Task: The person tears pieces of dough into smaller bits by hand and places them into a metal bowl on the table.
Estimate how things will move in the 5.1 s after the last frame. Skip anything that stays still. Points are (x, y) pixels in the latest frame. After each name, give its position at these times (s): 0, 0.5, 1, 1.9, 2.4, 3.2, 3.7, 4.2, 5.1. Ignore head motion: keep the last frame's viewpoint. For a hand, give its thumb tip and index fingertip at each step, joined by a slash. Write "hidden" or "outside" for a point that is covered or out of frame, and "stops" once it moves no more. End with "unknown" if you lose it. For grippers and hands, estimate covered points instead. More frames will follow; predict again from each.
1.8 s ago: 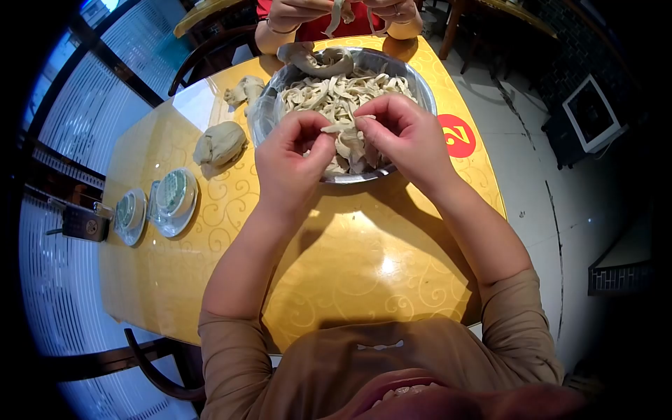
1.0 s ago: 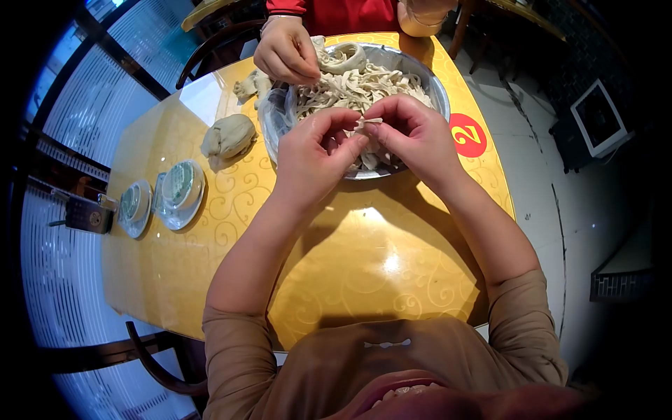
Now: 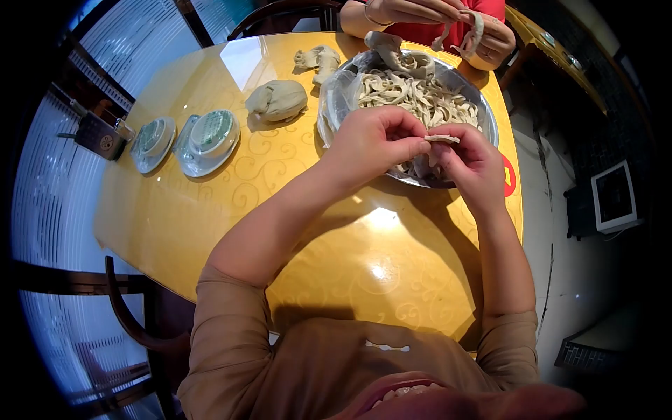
folded beige dough chunk: hidden hidden hidden hidden hidden (424, 150) (427, 127) (426, 114) (425, 115)
left hand: (423, 146)/(420, 139) (423, 145)/(418, 138) (407, 139)/(411, 132) (419, 232)/(424, 210) (398, 205)/(406, 183) (377, 157)/(383, 141) (393, 140)/(398, 112) (429, 128)/(421, 98) (423, 125)/(435, 96)
right hand: (434, 147)/(432, 135) (434, 149)/(432, 136) (456, 131)/(445, 115) (417, 88)/(419, 86) (421, 99)/(421, 95) (423, 158)/(442, 147) (438, 141)/(439, 116) (443, 135)/(443, 106) (443, 127)/(442, 118)

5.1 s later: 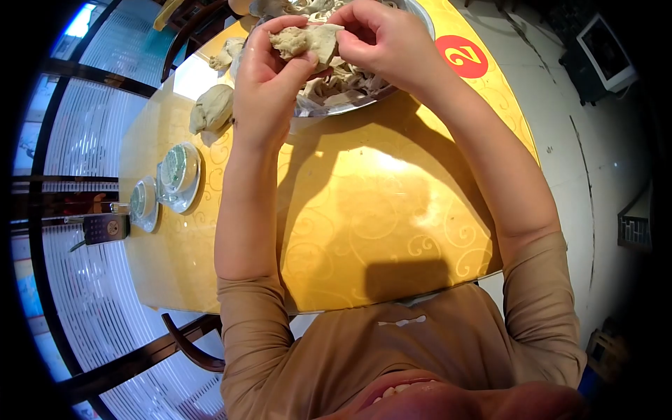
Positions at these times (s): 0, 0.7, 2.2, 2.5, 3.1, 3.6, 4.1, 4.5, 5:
folded beige dough chunk: (307, 42) (299, 54) (301, 33) (296, 40) (307, 36) (324, 40) (311, 35) (313, 39) (296, 33)
flat squarish dough piece: hidden hidden hidden hidden hidden hidden hidden (325, 23) (311, 6)
left hand: (307, 52)/(304, 19) (306, 58)/(294, 26) (284, 40)/(280, 11) (308, 51)/(293, 16) (319, 53)/(304, 15) (316, 57)/(317, 23) (303, 53)/(300, 19) (311, 52)/(310, 19) (305, 46)/(295, 14)
right hand: (332, 40)/(330, 33) (285, 40)/outside (326, 43)/(310, 8) (328, 53)/(323, 19) (322, 43)/(317, 22) (338, 48)/(325, 26) (317, 42)/(321, 28) (347, 45)/(328, 26) (332, 35)/(327, 23)

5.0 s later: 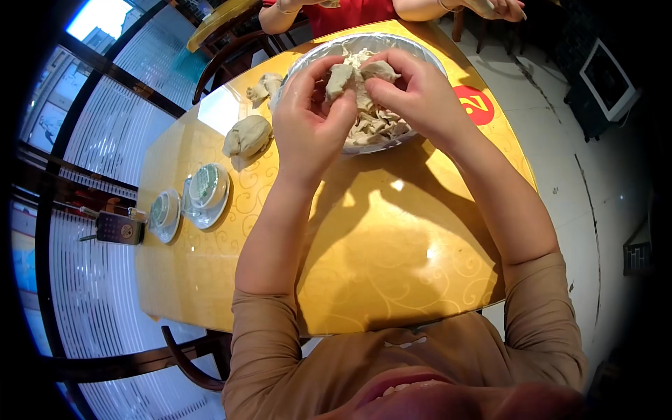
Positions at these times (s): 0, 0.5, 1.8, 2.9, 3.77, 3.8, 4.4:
folded beige dough chunk: (340, 80) (282, 69) (353, 91) (296, 103) hidden hidden hidden
flat squarish dough piece: (378, 71) (392, 50) hidden hidden (346, 128) stops
left hand: (348, 92)/(342, 64) (270, 71)/(268, 53) (358, 103)/(349, 82) (292, 119)/(309, 79) (143, 326)/(92, 307) (145, 327)/(95, 307) (166, 298)/(117, 274)
right hand: (368, 85)/(364, 73) (401, 44)/(385, 34) (366, 100)/(365, 96) (435, 97)/(435, 95) (428, 126)/(436, 120) (427, 127)/(435, 121) (427, 111)/(422, 108)

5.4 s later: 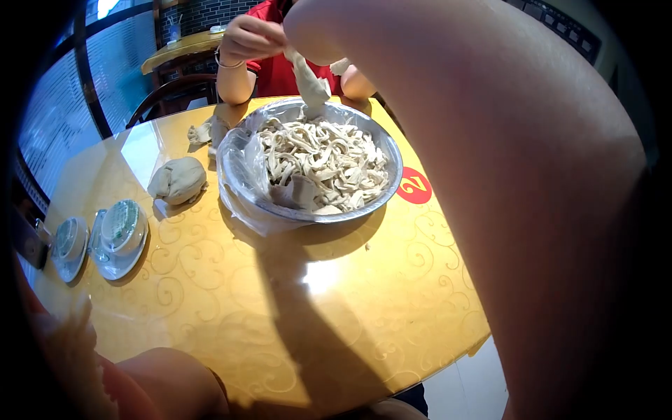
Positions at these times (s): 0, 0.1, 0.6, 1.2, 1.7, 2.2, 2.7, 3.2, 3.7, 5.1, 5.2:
folded beige dough chunk: (71, 352) (71, 358) hidden (74, 348) (153, 201) (197, 232) (127, 223) (100, 258) (114, 237) (71, 316) (66, 306)
right hand: (325, 135)/(330, 131) (333, 121)/(337, 118) (414, 91)/(418, 93) (363, 182)/(359, 175) (349, 193)/(341, 181) (438, 182)/(422, 153) (426, 246)/(388, 234) (391, 283)/(357, 268) (390, 279)/(359, 267) unknown

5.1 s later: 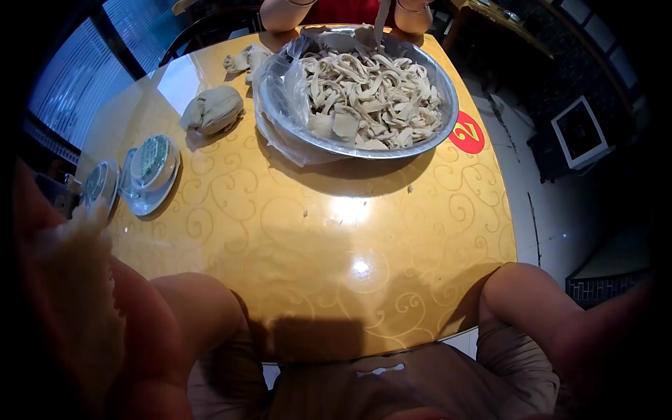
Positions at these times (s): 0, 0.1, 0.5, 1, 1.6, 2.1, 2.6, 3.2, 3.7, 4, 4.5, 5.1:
folded beige dough chunk: (79, 289) (73, 280) (67, 311) hidden (455, 64) (433, 80) (414, 93) (380, 42) (370, 63) (384, 76) (403, 94) (396, 95)

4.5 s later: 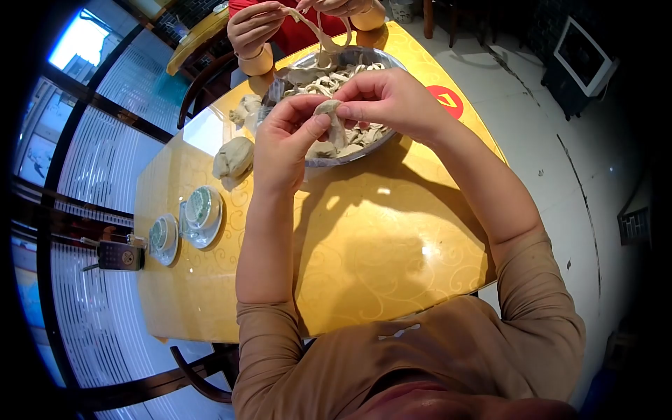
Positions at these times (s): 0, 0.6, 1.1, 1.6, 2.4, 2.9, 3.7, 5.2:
folded beige dough chunk: (331, 119) (334, 117) (329, 121) (327, 110) (333, 107) (325, 109) (327, 108) (317, 109)

